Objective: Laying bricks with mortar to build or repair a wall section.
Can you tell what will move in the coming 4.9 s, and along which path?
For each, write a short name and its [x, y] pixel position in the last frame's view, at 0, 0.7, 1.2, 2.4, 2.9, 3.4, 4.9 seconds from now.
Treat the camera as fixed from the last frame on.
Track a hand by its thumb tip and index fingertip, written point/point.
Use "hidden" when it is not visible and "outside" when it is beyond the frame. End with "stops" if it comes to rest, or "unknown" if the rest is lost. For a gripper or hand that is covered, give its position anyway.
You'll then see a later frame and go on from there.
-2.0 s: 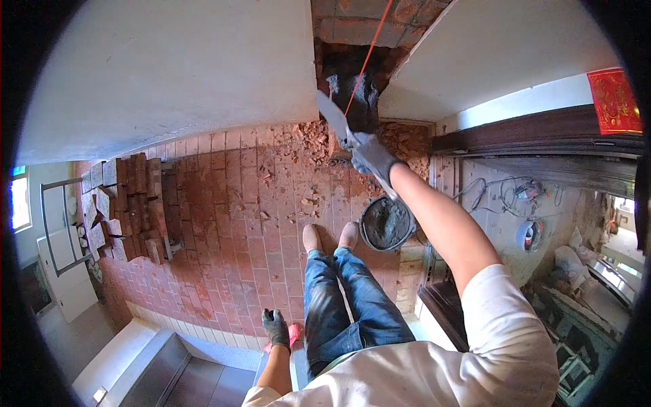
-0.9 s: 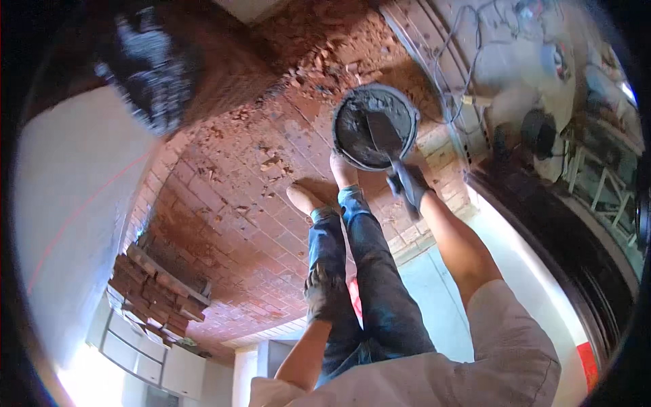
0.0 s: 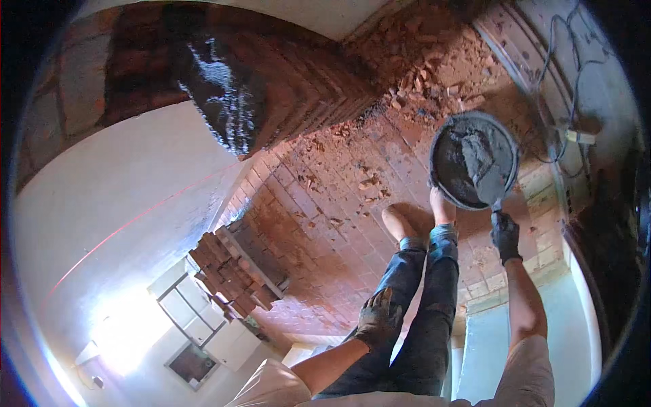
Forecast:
steel bricklaying trowel: [492, 191] [220, 73] [214, 60] [258, 90] [465, 235] [344, 292] [351, 322]
red clay brick: hidden hidden hidden hidden [205, 282] [205, 282] [225, 307]
left hand: [397, 307]/[387, 288] [355, 309]/[343, 300] [355, 337]/[347, 333] [352, 347]/[351, 343] [328, 330]/[335, 330] [206, 279]/[207, 292] [235, 319]/[230, 314]
right hand: [493, 214]/[495, 223] [266, 125]/[256, 93] [247, 25]/[233, 23] [338, 146]/[319, 97] [506, 285]/[493, 300] [346, 332]/[359, 338] [356, 357]/[361, 355]

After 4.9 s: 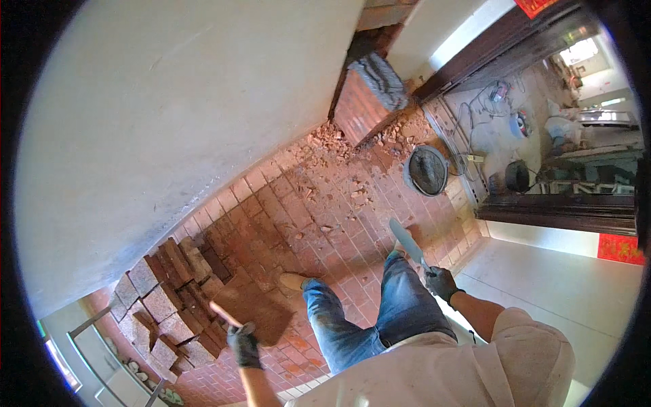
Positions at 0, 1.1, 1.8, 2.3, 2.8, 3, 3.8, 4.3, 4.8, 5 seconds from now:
steel bricklaying trowel: [412, 247] [438, 182] [437, 174] [431, 171] [424, 181] [428, 183] [494, 171] [492, 160] [501, 163] [491, 140]
red clay brick: [232, 313] [406, 198] [408, 198] [403, 196] [404, 201] [408, 199] [478, 162] [491, 160] [493, 124] [497, 118]
left hand: [251, 326]/[242, 322] [414, 209]/[396, 201] [413, 207]/[400, 195] [406, 207]/[396, 194] [407, 207]/[398, 193] [410, 205]/[402, 191] [469, 163]/[469, 150] [488, 167]/[483, 149] [494, 144]/[489, 140] [500, 137]/[492, 129]
right hand: [426, 275]/[425, 278] [441, 194]/[441, 197] [444, 185]/[443, 192] [438, 182]/[439, 190] [432, 185]/[433, 195] [438, 191]/[438, 203] [515, 184]/[515, 179] [507, 182]/[509, 170] [506, 191]/[514, 173] [500, 175]/[504, 161]

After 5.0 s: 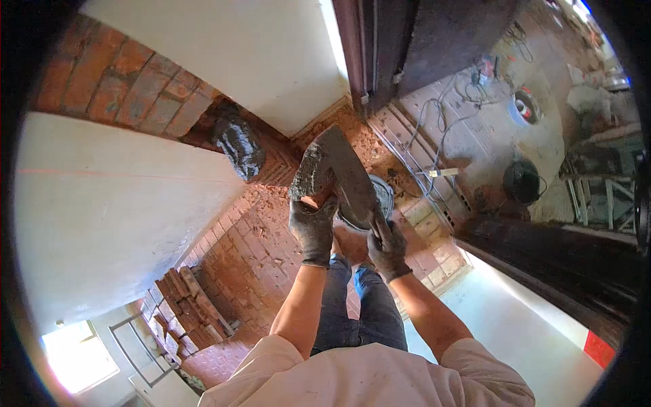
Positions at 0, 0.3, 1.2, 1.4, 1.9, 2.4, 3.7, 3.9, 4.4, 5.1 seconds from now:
steel bricklaying trowel: [356, 188] [390, 164] [281, 124] [277, 125] [269, 121] [270, 122] [298, 146] [259, 126] [247, 113] [260, 97]
red clay brick: [317, 173] [294, 164] [234, 143] [234, 142] [232, 137] [233, 138] [227, 136] [226, 140] stops
left hand: [330, 198]/[310, 192] [304, 191]/[289, 172] [212, 147]/[221, 147] [214, 143]/[224, 146] [212, 135]/[221, 141] [217, 134]/[220, 147] [263, 147]/[239, 135] [260, 139]/[237, 130] [260, 139]/[238, 128] [243, 198]/[237, 192]
right hand: [377, 235]/[377, 216] [377, 202]/[380, 207] [270, 149]/[271, 149] [266, 147]/[267, 149] [256, 144]/[256, 145] [257, 146]/[257, 147] [302, 169]/[306, 173] [285, 135]/[286, 134] [270, 109]/[277, 114] [270, 136]/[267, 134]

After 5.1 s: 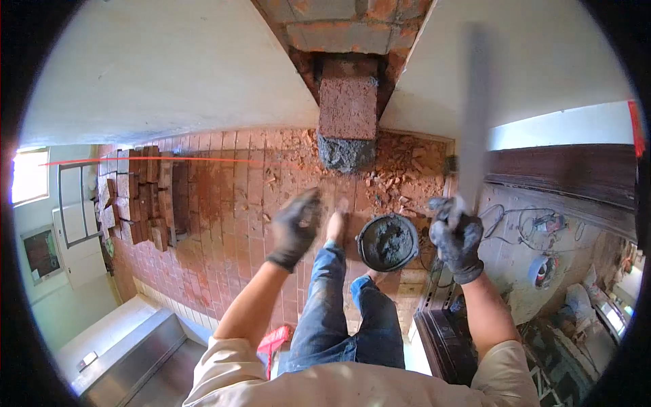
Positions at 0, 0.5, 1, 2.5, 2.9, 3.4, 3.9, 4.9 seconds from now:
steel bricklaying trowel: [471, 153] [471, 135] [449, 80] [467, 68] [449, 79] [442, 98] [345, 231] [309, 130]
left hand: [319, 204]/[316, 187] [315, 119]/[334, 93] [359, 135]/[368, 92] [355, 134]/[368, 94] [359, 120]/[368, 92] [303, 89]/[294, 70] [254, 28]/outside [246, 34]/[218, 3]
right hand: [440, 215]/[431, 195] [382, 80]/[380, 65] [368, 56]/[366, 46] [380, 49]/[374, 42] [382, 61]/[378, 52] [382, 80]/[379, 70] [346, 256]/[351, 252] [309, 152]/[318, 153]

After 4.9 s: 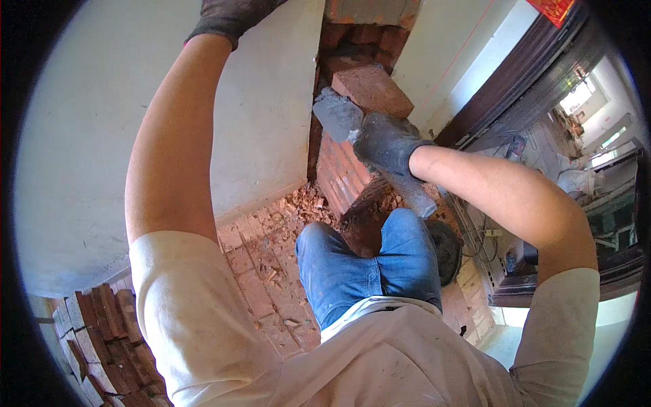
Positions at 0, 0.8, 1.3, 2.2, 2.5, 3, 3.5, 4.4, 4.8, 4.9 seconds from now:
steel bricklaying trowel: [348, 126] [418, 221] [433, 77] [394, 51] [395, 59] [410, 69] [422, 81] [421, 115] [441, 102] [453, 100]
left hand: outside outside [350, 92]/[341, 68] [359, 89]/[338, 77] [356, 90]/[338, 80] [356, 77]/[354, 65] [350, 96]/[355, 90] [345, 103]/[354, 77] [344, 107]/[363, 96] [340, 106]/[356, 105]
right hand: [362, 151]/[368, 151] [463, 268]/[460, 240] [460, 131]/[452, 131] [425, 68]/[419, 71] [422, 67]/[418, 73] [432, 81]/[432, 89] [442, 98]/[430, 95] [421, 115]/[418, 118] [444, 115]/[447, 119] [459, 119]/[456, 123]

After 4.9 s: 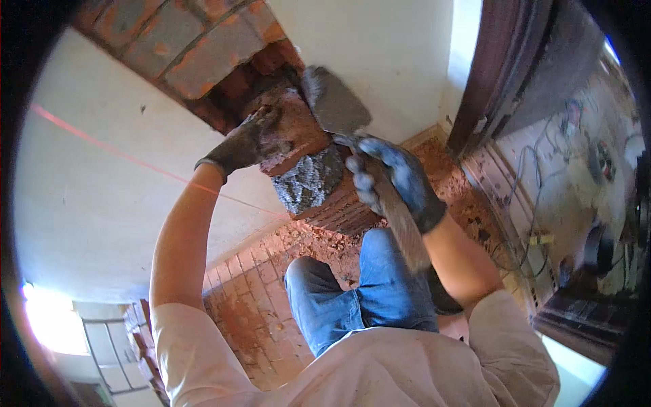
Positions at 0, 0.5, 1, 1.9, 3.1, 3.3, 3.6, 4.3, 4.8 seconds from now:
steel bricklaying trowel: [344, 117] [303, 95] [314, 100] [294, 79] [304, 69] [298, 75] [303, 78] [324, 88] [314, 115]
left hand: [272, 149]/[290, 139] [293, 147]/[289, 112] [300, 147]/[284, 107] [297, 160]/[288, 124] [295, 159]/[283, 130] [296, 161]/[284, 127] [295, 161]/[283, 127] [297, 150]/[281, 113] [289, 153]/[254, 131]
right hand: [367, 141]/[355, 152] [331, 138]/[327, 111] [358, 109]/[346, 95] [334, 73]/[326, 71] [345, 64]/[342, 61] [342, 67]/[321, 63] [340, 68]/[343, 72] [360, 113]/[360, 105] [356, 135]/[349, 113]

